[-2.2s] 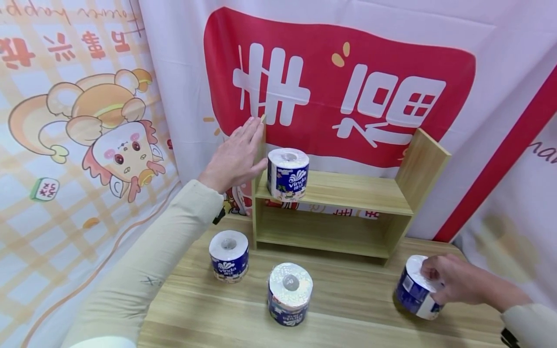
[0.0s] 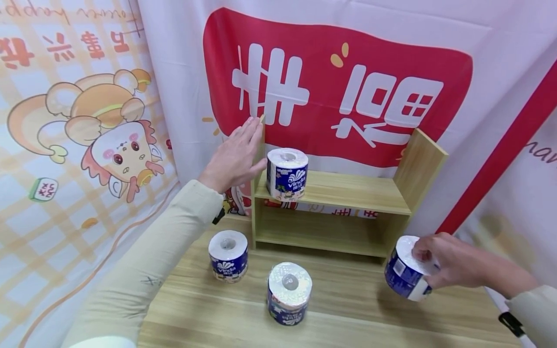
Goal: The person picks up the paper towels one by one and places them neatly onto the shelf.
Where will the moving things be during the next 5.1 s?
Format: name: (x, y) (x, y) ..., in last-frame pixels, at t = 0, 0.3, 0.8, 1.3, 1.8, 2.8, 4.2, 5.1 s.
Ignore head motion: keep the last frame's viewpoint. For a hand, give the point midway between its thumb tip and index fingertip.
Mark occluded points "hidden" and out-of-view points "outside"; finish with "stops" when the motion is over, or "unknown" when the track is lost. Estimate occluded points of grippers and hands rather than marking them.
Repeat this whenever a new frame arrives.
blue-wrapped toilet paper roll: (410, 269) (409, 266) (407, 262) (406, 255) (406, 250) (408, 235) (403, 215) (398, 201)
right hand: (416, 273) (413, 271) (407, 265) (405, 259) (405, 252) (406, 238) (402, 216) (398, 200)

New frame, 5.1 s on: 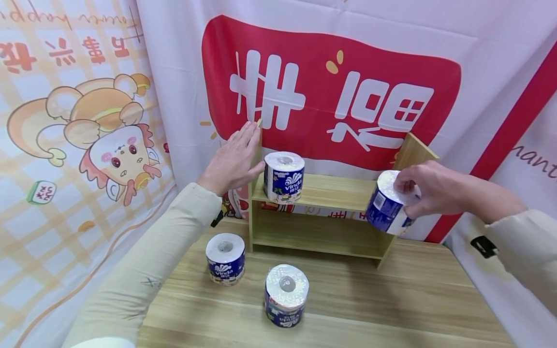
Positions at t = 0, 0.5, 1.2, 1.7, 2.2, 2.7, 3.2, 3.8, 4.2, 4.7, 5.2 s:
blue-wrapped toilet paper roll: (392, 203) (390, 196) (388, 188) (388, 184) (386, 184) (383, 185) stops
right hand: (392, 202) (390, 196) (389, 187) (389, 183) (387, 182) (381, 183) (380, 184) (377, 181) (379, 180) (379, 178) (385, 176)

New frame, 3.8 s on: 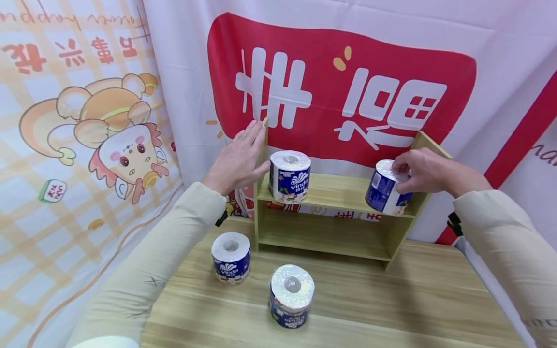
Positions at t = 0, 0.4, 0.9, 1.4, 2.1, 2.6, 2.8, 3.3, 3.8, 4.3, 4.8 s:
right hand: (386, 180) (387, 180) (388, 178) (394, 176) (412, 163) (423, 156) (422, 153) stops

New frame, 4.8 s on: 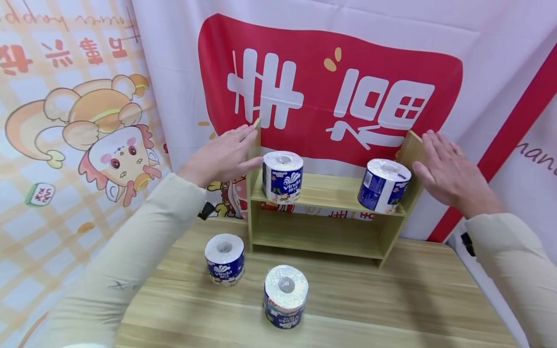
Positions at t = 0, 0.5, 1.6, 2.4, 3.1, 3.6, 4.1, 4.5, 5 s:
left hand: (256, 149) (261, 173) (273, 249) (281, 286) (285, 299) (285, 304) (282, 303) stops

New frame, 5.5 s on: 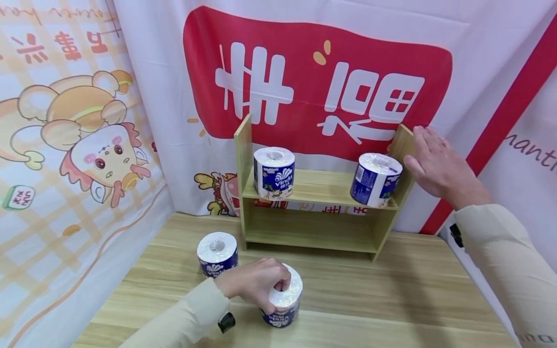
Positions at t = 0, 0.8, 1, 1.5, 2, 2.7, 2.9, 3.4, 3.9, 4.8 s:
blue-wrapped toilet paper roll: (281, 295) (283, 293) (283, 291) (285, 285) (290, 278) (301, 268) (304, 265) (313, 264) (320, 259) (330, 252)
left hand: (273, 298) (274, 296) (275, 294) (278, 288) (283, 281) (295, 269) (299, 267) (308, 266) (316, 262) (327, 253)

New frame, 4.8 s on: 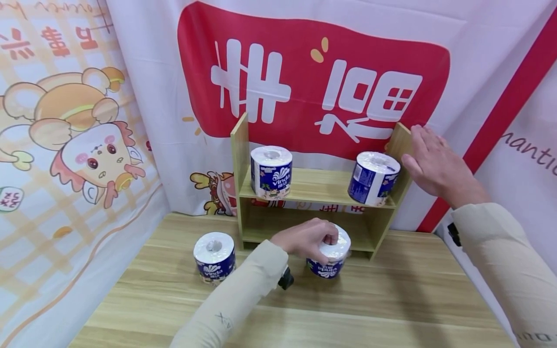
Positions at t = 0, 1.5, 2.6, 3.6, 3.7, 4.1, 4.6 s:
blue-wrapped toilet paper roll: (328, 251) (334, 237) (336, 232) stops
left hand: (325, 252) (332, 237) (332, 231) (330, 230) (331, 229) (332, 227) (334, 225)

